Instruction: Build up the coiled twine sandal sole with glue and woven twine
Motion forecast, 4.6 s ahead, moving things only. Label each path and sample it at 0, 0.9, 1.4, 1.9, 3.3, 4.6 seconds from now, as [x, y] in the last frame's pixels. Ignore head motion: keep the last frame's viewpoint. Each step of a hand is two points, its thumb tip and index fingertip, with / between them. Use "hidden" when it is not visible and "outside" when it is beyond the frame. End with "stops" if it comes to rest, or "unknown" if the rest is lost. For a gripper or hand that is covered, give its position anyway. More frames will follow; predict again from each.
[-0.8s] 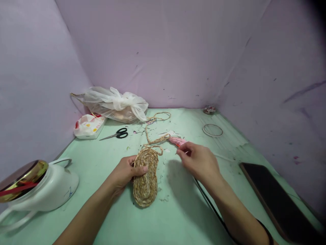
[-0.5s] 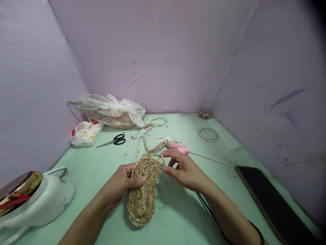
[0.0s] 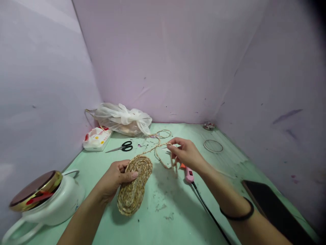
coiled twine sandal sole with trailing twine: [134, 185] [143, 182] [155, 185] [164, 194] [158, 175] [156, 184]
left hand: [140, 175]/[140, 172] [148, 171]/[146, 169] [150, 169]/[152, 175] [158, 179]/[153, 184] [152, 175]/[153, 175] [159, 182]/[158, 181]
right hand: [169, 145]/[167, 148] [160, 153]/[153, 148] [159, 174]/[158, 173] [152, 181]/[147, 191] [167, 169]/[161, 170] [165, 171]/[165, 166]

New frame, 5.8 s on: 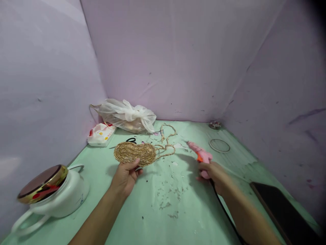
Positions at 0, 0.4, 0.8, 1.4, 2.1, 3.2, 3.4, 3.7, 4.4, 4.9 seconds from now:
coiled twine sandal sole with trailing twine: [134, 153] [136, 152] [141, 155] [141, 155] [142, 156] [143, 156] [143, 156] [144, 158] [147, 162] [149, 164]
pink hot glue gun: [199, 160] [205, 161] [188, 175] [187, 177] [192, 173] [194, 172] [193, 172] [196, 171] stops
left hand: [141, 161]/[138, 154] [141, 158]/[138, 156] [143, 158]/[139, 159] [142, 158]/[139, 159] [142, 159]/[140, 159] [143, 159]/[140, 158] [143, 160]/[139, 160] [143, 161]/[141, 159] [146, 164]/[143, 163] [149, 167]/[148, 162]

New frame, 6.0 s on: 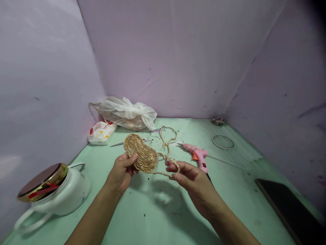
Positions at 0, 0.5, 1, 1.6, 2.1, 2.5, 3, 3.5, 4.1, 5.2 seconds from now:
coiled twine sandal sole with trailing twine: [141, 153] [145, 158] [149, 162] [151, 165] [154, 171] [158, 176] [159, 179] [161, 187] [155, 179] [156, 175]
left hand: [140, 156]/[139, 152] [144, 159]/[141, 160] [148, 164]/[145, 164] [149, 168]/[147, 168] [153, 174]/[154, 169] [155, 177]/[158, 172] [156, 180]/[162, 174] [157, 186]/[159, 183] [157, 192]/[150, 164] [157, 187]/[152, 161]
right hand: [172, 175]/[171, 168] [176, 173]/[179, 172] [177, 172]/[180, 171] [176, 174]/[178, 172] [173, 177]/[174, 173] [173, 182]/[174, 174] [172, 187]/[173, 178] [173, 200]/[162, 178] [160, 190]/[162, 184] [166, 178]/[167, 180]

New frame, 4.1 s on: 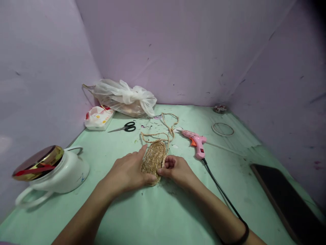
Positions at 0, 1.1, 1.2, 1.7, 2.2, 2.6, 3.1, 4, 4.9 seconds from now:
coiled twine sandal sole with trailing twine: [153, 162] [154, 158] [152, 157] [159, 164] [146, 146] [155, 153] [130, 147] [145, 135] [153, 150]
left hand: [154, 174]/[148, 148] [154, 169]/[150, 145] [152, 168]/[149, 144] [138, 169]/[166, 150] [141, 158]/[142, 128] [153, 164]/[149, 137] [129, 154]/[128, 138] [127, 143]/[113, 116] [151, 153]/[157, 146]
right hand: [157, 172]/[160, 166] [163, 161]/[164, 163] [168, 156]/[169, 158] [171, 156]/[172, 147] [184, 150]/[185, 147] [163, 158]/[164, 161] [171, 158]/[170, 147] [138, 152]/[145, 129] [161, 135]/[154, 136]

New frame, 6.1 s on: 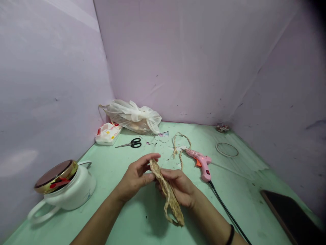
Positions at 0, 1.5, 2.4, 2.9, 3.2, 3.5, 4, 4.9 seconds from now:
coiled twine sandal sole with trailing twine: [167, 191] [159, 167] [175, 181] [177, 183] [181, 175] [182, 175] [188, 169] [176, 189]
black-handled scissors: [131, 144] [131, 144] [128, 148] [123, 154] [128, 155] [137, 151] [150, 186] [153, 168]
left hand: [156, 173]/[157, 157] [144, 161]/[134, 148] [133, 154]/[133, 152] [124, 161]/[123, 158] [129, 155]/[125, 151] [133, 149]/[141, 151] [153, 193]/[157, 188] [159, 174]/[158, 167]
right hand: [160, 171]/[153, 171] [164, 165]/[163, 163] [181, 178]/[177, 173] [180, 180]/[176, 171] [184, 175]/[182, 166] [183, 175]/[184, 167] [187, 170]/[187, 162] [177, 187]/[170, 176]

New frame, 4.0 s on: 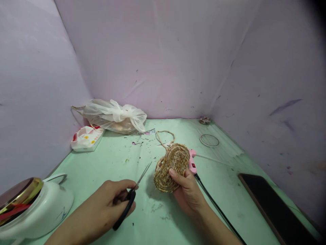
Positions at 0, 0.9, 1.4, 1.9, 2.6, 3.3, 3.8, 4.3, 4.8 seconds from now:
coiled twine sandal sole with trailing twine: [172, 167] [159, 191] [154, 198] [151, 205] [148, 179] [152, 184] [146, 179] [147, 181] [148, 182]
black-handled scissors: [132, 193] [136, 172] [120, 162] [122, 160] [119, 166] [138, 173] [130, 169] [131, 171] [132, 171]
left hand: [135, 201]/[141, 193] [142, 177]/[142, 170] [126, 167]/[125, 157] [131, 168]/[123, 156] [130, 172]/[124, 161] [147, 184]/[139, 170] [140, 177]/[131, 166] [141, 180]/[133, 167] [140, 181]/[134, 168]
right hand: [170, 169]/[171, 161] [160, 190]/[153, 178] [153, 195]/[150, 177] [151, 198]/[141, 194] [164, 176]/[155, 178] [157, 180]/[163, 189] [152, 196]/[146, 181] [155, 195]/[151, 188] [158, 194]/[155, 191]

